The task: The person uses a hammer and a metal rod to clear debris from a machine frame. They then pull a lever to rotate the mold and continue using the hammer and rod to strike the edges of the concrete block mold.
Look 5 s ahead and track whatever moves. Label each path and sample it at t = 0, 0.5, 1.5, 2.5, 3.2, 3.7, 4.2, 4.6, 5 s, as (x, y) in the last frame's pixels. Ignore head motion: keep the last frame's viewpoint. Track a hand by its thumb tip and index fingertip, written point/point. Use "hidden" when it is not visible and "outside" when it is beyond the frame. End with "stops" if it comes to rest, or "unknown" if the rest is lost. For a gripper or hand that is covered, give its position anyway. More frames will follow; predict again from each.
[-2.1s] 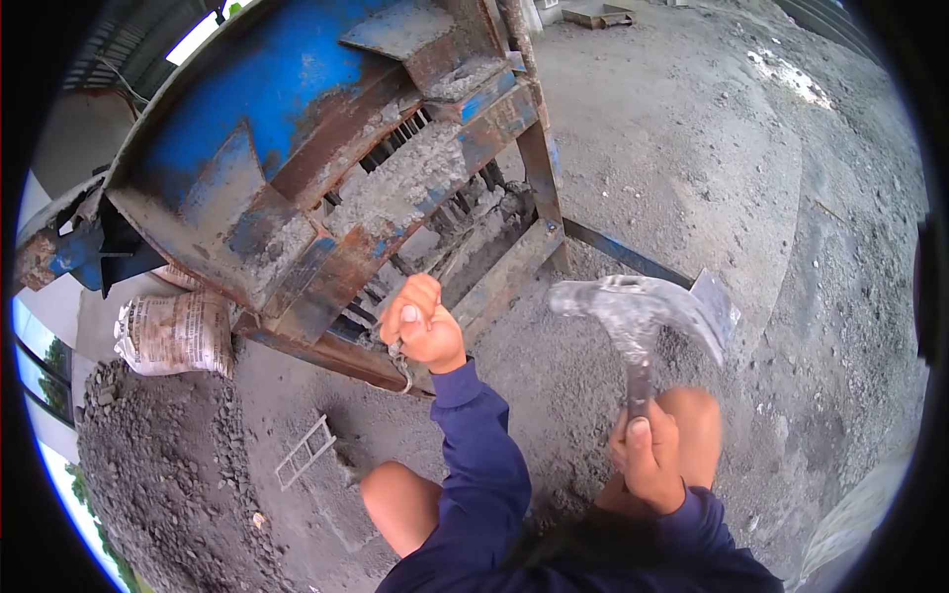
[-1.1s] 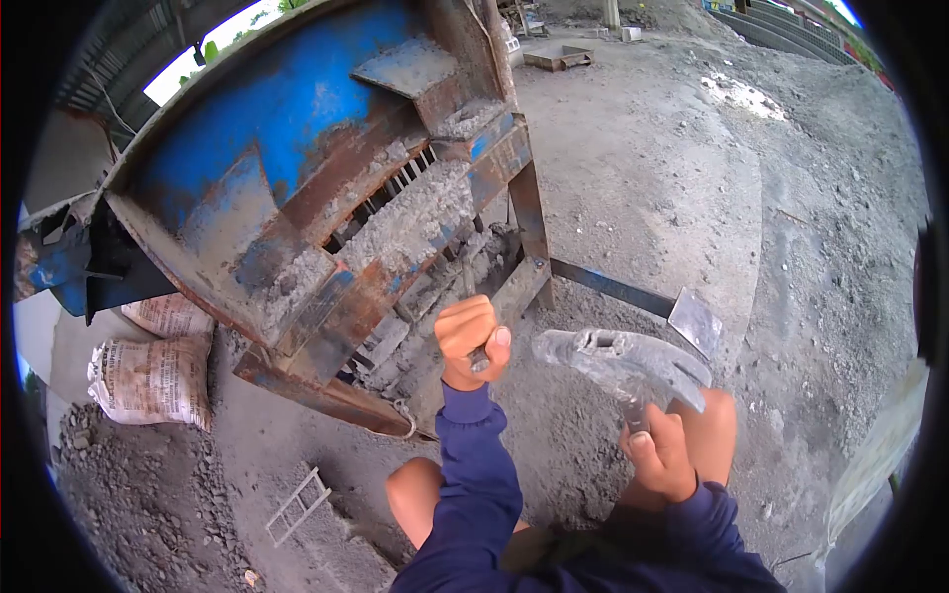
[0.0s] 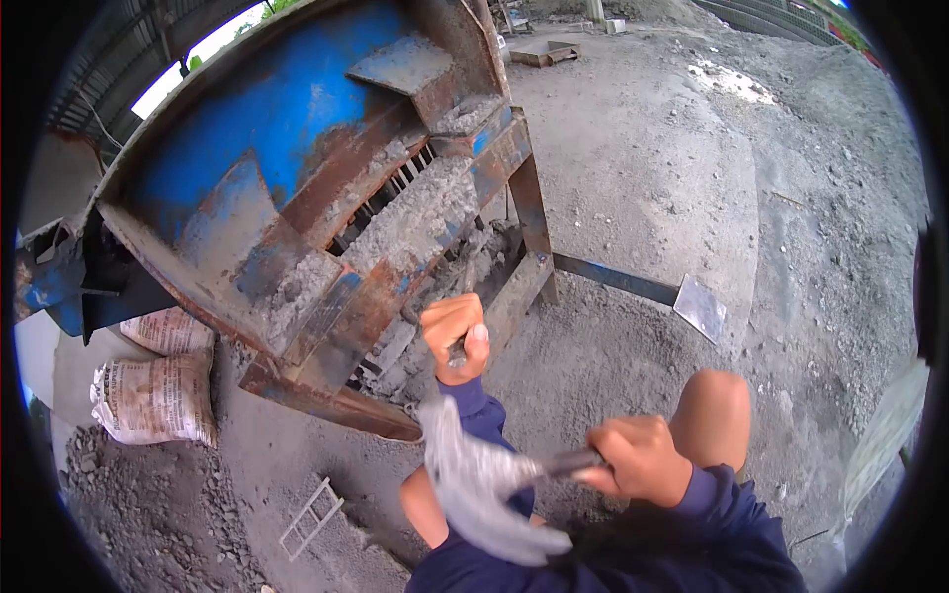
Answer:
claw hammer: (537, 468) (557, 407) (538, 464) (535, 541) (522, 439) (493, 493) (480, 438) (607, 278) (629, 372)
metal chisel rod: (460, 341) (463, 322) (463, 332) (483, 335) (464, 337) (466, 321) (466, 305) (473, 284) (473, 275)
left hand: (485, 321)/(467, 335) (484, 301)/(469, 321) (489, 302)/(467, 327) (508, 302)/(485, 331) (488, 304)/(467, 331) (488, 292)/(466, 321) (492, 265)/(473, 301) (506, 256)/(479, 289) (514, 244)/(485, 270)
right hand: (570, 481)/(594, 448) (587, 444)/(616, 422) (573, 476)/(602, 448) (576, 510)/(604, 476) (563, 460)/(596, 437) (544, 475)/(584, 443) (522, 459)/(557, 427) (613, 363)/(632, 349) (600, 407)/(617, 380)

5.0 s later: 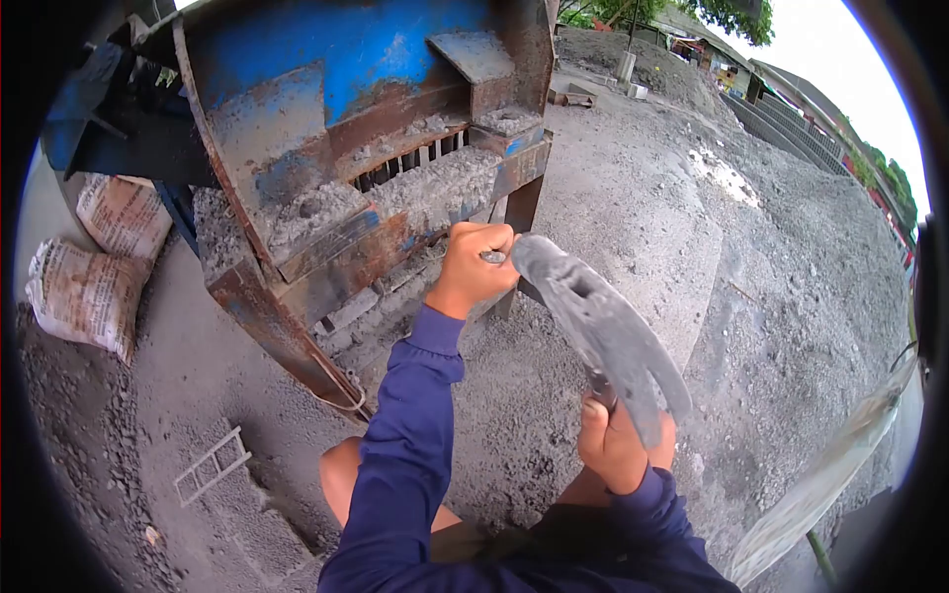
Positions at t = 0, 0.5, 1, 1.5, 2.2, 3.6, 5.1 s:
claw hammer: (601, 371) (592, 338) (656, 369) (677, 345) (709, 351) (645, 371) (695, 381)
metal chisel rod: (480, 255) (482, 258) (482, 257) (476, 249) (509, 243) (488, 247) (470, 246)
left hand: (524, 240)/(493, 253) (534, 267)/(506, 267) (538, 253)/(507, 265) (530, 236)/(497, 249) (559, 246)/(549, 248) (545, 247)/(519, 255) (520, 233)/(485, 245)
right hand: (570, 395)/(588, 376) (588, 389)/(604, 388) (609, 422)/(614, 406) (624, 386)/(609, 382) (673, 398)/(657, 387) (624, 418)/(622, 401) (601, 390)/(597, 381)

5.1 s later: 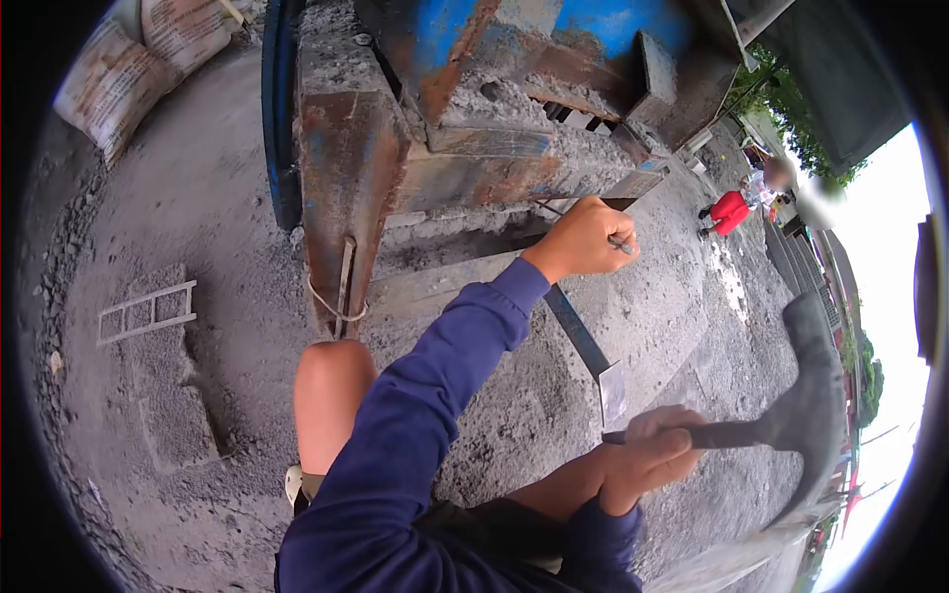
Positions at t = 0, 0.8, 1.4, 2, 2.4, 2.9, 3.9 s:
claw hammer: (741, 433) (782, 439) (703, 422) (674, 383) (631, 354) (662, 347) (698, 405)
left hand: (634, 243)/(603, 234) (629, 254)/(602, 245) (624, 246)/(592, 245) (638, 242)/(609, 239) (635, 245)/(604, 242) (627, 246)/(598, 240) (625, 268)/(606, 264)
right hand: (671, 413)/(655, 403) (735, 443)/(696, 426) (646, 423)/(629, 416) (627, 394)/(630, 397) (616, 394)/(613, 398) (630, 393)/(620, 398) (664, 421)/(633, 428)

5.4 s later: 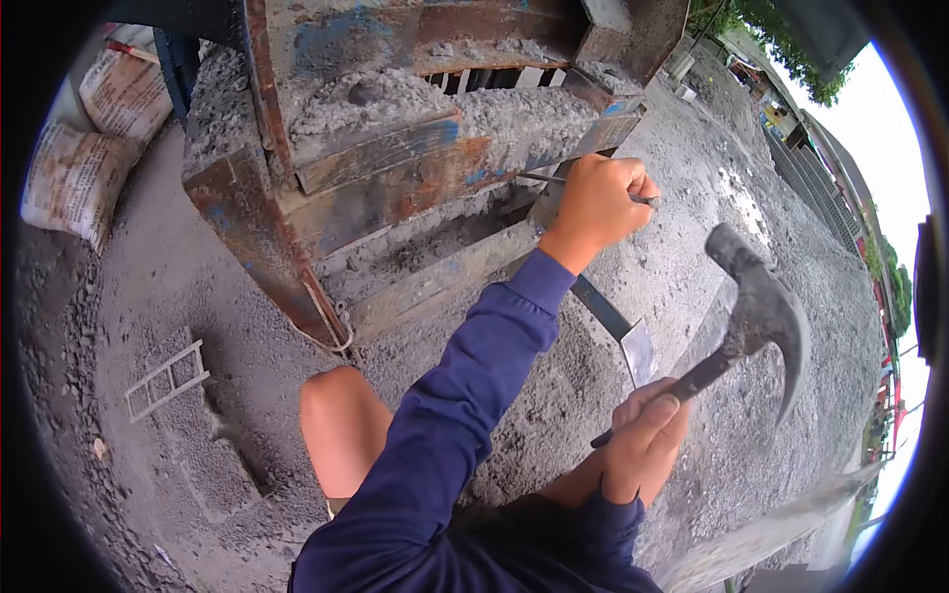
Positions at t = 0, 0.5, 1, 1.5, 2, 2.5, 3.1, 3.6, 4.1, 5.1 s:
claw hammer: (712, 366) (731, 306) (757, 309) (579, 357) (581, 306) (556, 231) (622, 298) (617, 300) (641, 349) (762, 443)
metal chisel rod: (587, 187) (584, 173) (587, 210) (542, 238) (562, 317) (570, 288) (508, 251) (488, 239) (517, 214) (533, 205)
left hand: (648, 191)/(624, 197) (640, 169)/(611, 178) (639, 238)/(633, 229) (587, 285)/(569, 280) (612, 381)/(594, 373) (612, 352)/(590, 350) (539, 282)/(514, 280) (523, 240)/(491, 249) (565, 232)/(547, 222) (564, 232)/(572, 223)
right hand: (674, 392)/(647, 402) (681, 344)/(652, 347) (730, 342)/(705, 355) (577, 384)/(581, 391) (590, 328)/(588, 336) (570, 263)/(571, 267) (631, 327)/(635, 319) (622, 333)/(627, 320) (637, 375)/(641, 361) (691, 438)/(672, 400)

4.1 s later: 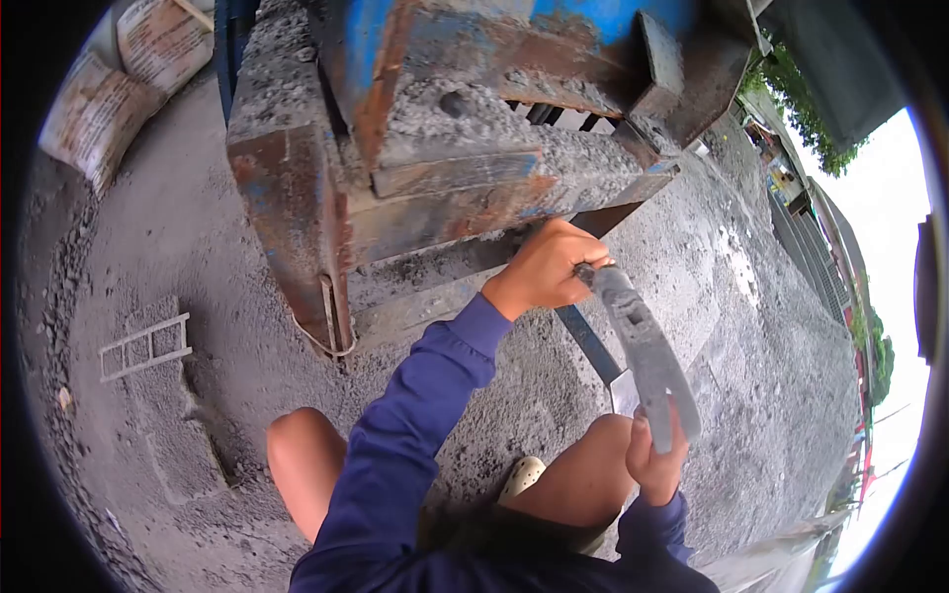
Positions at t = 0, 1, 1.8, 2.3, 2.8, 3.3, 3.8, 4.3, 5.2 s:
claw hammer: (649, 397) (754, 488) (729, 430) (710, 430) (692, 388) (665, 403) (675, 378) (668, 354) (703, 350)
metal chisel rod: (556, 254) (569, 247) (578, 271) (545, 280) (568, 365) (589, 347) (597, 293) (593, 264) (597, 260)
left hand: (598, 279)/(583, 267) (595, 278)/(604, 271) (629, 318)/(619, 314) (591, 301)/(578, 301) (645, 457)/(625, 404) (640, 420)/(616, 371) (649, 338)/(622, 305) (655, 284)/(627, 269) (623, 274)/(624, 264)
right hand: (645, 421)/(646, 408) (693, 480)/(674, 446) (696, 460)/(681, 442) (694, 455)/(677, 451) (679, 417)/(683, 399) (656, 419)/(661, 400) (670, 404)/(662, 407) (671, 367)/(648, 375) (702, 366)/(681, 372)

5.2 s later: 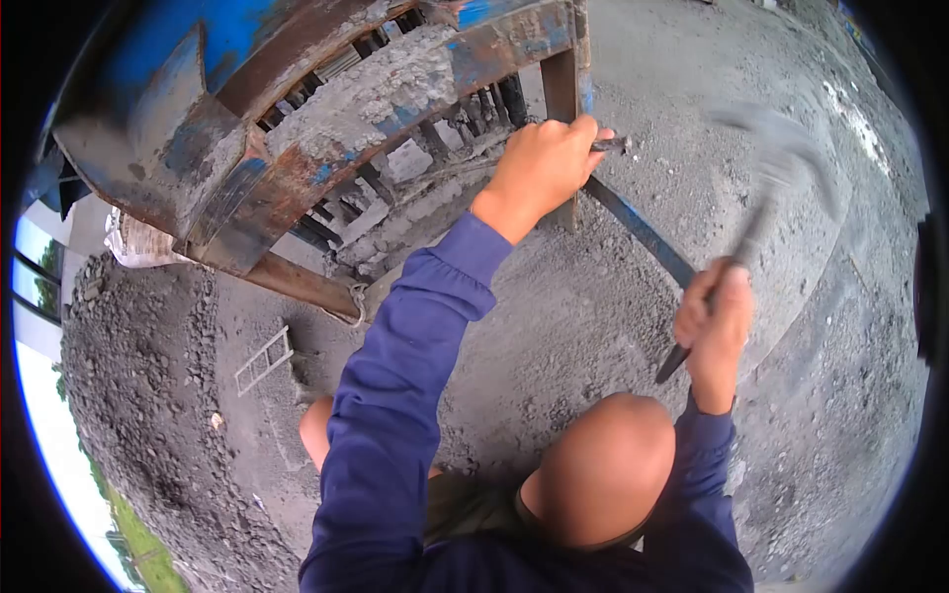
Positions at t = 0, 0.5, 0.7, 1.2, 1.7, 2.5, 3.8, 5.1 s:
claw hammer: (749, 240) (712, 250) (760, 245) (748, 250) (722, 257) (692, 230) (662, 226) (542, 281)
metal chisel rod: (531, 154) (528, 158) (531, 166) (518, 172) (514, 190) (528, 157) (520, 162) (396, 407)
left hand: (588, 156)/(575, 142) (594, 156)/(585, 140) (592, 168)/(584, 153) (592, 175)/(577, 165) (603, 190)/(579, 196) (602, 127)/(585, 142) (598, 134)/(577, 148) (399, 415)/(416, 415)
right hand: (751, 271)/(717, 286) (734, 270)/(699, 289) (759, 262)/(726, 279) (742, 269)/(712, 283) (717, 288)/(686, 308) (705, 259)/(680, 281) (691, 240)/(669, 265) (546, 307)/(564, 319)

